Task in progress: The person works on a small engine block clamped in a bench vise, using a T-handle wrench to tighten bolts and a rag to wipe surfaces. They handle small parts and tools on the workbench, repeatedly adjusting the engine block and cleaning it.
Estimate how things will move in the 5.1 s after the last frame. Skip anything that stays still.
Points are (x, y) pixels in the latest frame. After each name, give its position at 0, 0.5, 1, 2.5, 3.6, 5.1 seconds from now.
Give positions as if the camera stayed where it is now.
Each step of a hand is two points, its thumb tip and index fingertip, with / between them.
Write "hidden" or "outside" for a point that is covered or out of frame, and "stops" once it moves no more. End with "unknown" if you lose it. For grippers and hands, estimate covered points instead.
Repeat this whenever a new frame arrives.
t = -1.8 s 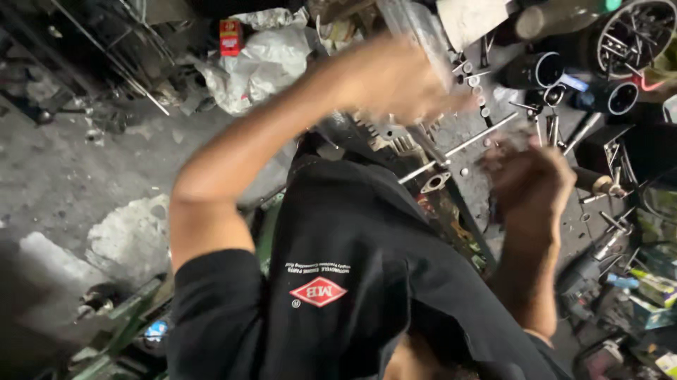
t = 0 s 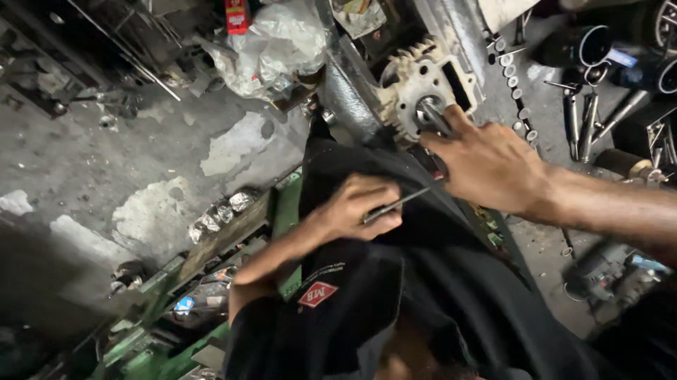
steel T-handle wrench: (441, 127) (476, 154) (579, 215) (500, 166) (441, 125) (453, 158)
left hand: (404, 226)/(390, 211) (523, 152)/(520, 125) (343, 10)/(344, 25) (304, 145)/(302, 143) (408, 214)/(409, 181) (497, 126)/(511, 111)
right hand: (457, 166)/(422, 132) (479, 132)/(456, 128) (581, 237)/(558, 209) (493, 159)/(501, 154) (456, 170)/(434, 129) (425, 167)/(436, 139)

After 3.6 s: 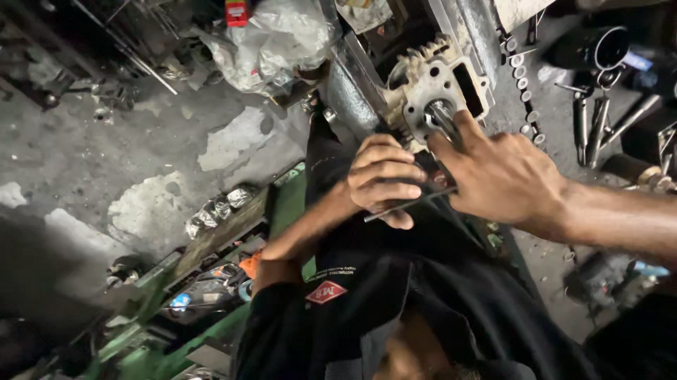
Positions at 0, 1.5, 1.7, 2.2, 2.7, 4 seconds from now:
steel T-handle wrench: (450, 129) (461, 172) (469, 178) (613, 228) (598, 171) (579, 191)
left hand: (412, 222)/(415, 188) (513, 134)/(531, 119) (539, 158)/(530, 135) (391, 29)/(400, 31) (299, 214)/(293, 219) (415, 157)/(407, 136)
right hand: (464, 176)/(442, 132) (433, 174)/(444, 144) (467, 143)/(467, 132) (661, 285)/(634, 250) (598, 193)/(614, 170) (576, 199)/(608, 176)

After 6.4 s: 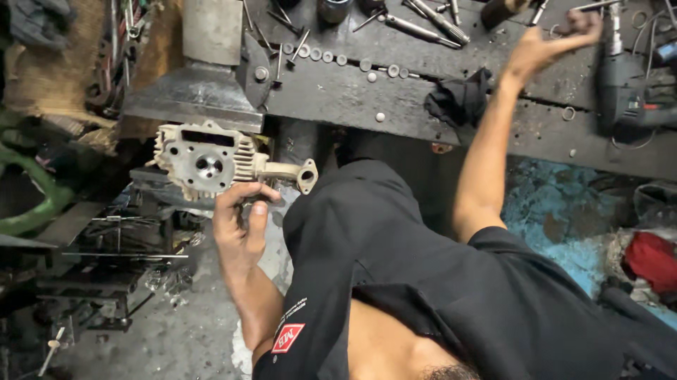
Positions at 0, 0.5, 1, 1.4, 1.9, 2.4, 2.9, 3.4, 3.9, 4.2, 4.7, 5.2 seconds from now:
black rag: (457, 102) (457, 102) (457, 102) (449, 103) (349, 115) (352, 101) (393, 96) (382, 110) (417, 135) (448, 76) (432, 61) (432, 61)
left hand: (263, 202)/(253, 186) (296, 191)/(293, 173) (302, 195)/(300, 180) (331, 199)/(333, 189) (372, 114)/(391, 105) (359, 109)/(376, 96) (402, 165)/(415, 128) (383, 129)/(372, 93) (410, 124)/(430, 125) (416, 157)/(437, 132) (354, 140)/(342, 121) (330, 173)/(314, 169)

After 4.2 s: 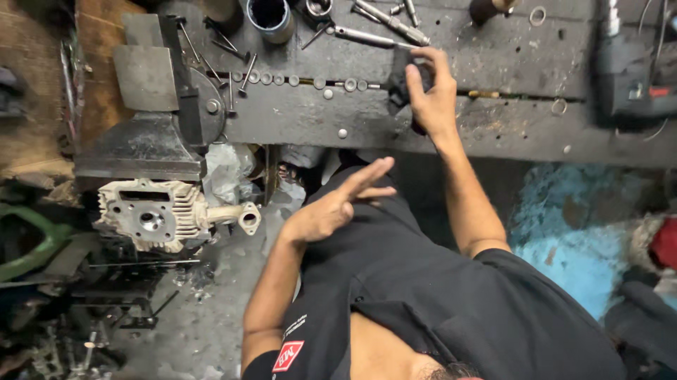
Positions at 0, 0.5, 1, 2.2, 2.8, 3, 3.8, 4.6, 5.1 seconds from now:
black rag: (407, 84) (401, 69) stops
left hand: (341, 202)/(378, 162) (306, 167)/(295, 146) (301, 190)/(288, 185) (210, 271)/(206, 264) (209, 229)/(151, 222) (212, 223)/(154, 208) (195, 216)/(143, 213) (430, 90)/(427, 70) (389, 55)/(392, 55)
right hand: (406, 72)/(416, 54) (358, 104)/(344, 103) (318, 154)/(308, 164) (174, 168)/(171, 166) (285, 160)/(286, 163) (320, 183)/(320, 186) (376, 132)/(376, 136) (519, 85)/(513, 89) (499, 74)/(498, 65)

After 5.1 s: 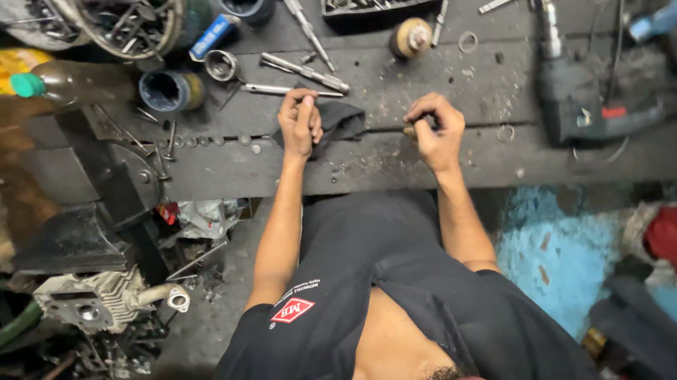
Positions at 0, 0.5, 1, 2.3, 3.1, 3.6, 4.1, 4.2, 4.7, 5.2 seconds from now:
small metal bolt: hidden hidden hidden hidden hidden hidden hidden hidden (342, 169) (313, 159)
left hand: (311, 100)/(316, 97) (316, 104)/(320, 101) (316, 102)/(321, 99) (308, 105)/(317, 110) (313, 109)/(316, 109) (310, 94)/(317, 94) (310, 86)/(316, 86) (303, 86)/(314, 88) (353, 171)/(338, 150) (295, 160)/(295, 151)
right hand: (419, 120)/(414, 114) (392, 44)/(371, 32) outside outside outside outside outside outside (360, 164)/(367, 155) (324, 153)/(337, 151)

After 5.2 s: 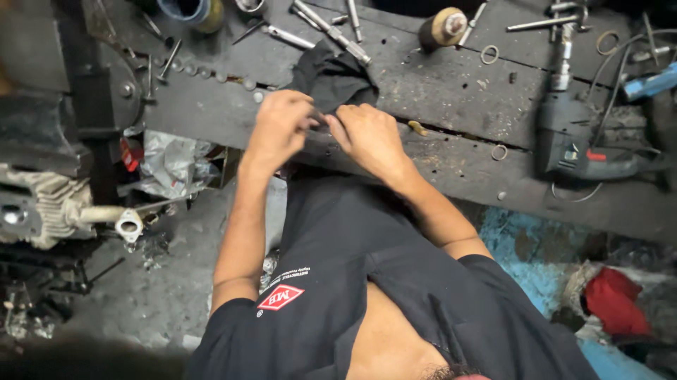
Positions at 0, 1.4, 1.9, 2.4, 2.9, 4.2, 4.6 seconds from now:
black rag: (333, 79) (333, 79) (333, 79) (346, 93) (344, 96) (361, 55) (331, 45)
small metal bolt: (320, 119) (268, 51) (268, 51) (268, 51) hidden hidden hidden
left hand: (300, 119)/(304, 107) (338, 94)/(341, 89) (344, 103)/(341, 104) (331, 90)/(327, 89) (340, 107)/(348, 67) (365, 41)/(361, 9) (318, 21)/outside
right hand: (331, 119)/(345, 121) (355, 161)/(343, 147) (390, 111)/(398, 102) (382, 131)/(387, 131) (359, 104)/(353, 103) (363, 45)/(362, 48) (374, 31)/(373, 33)

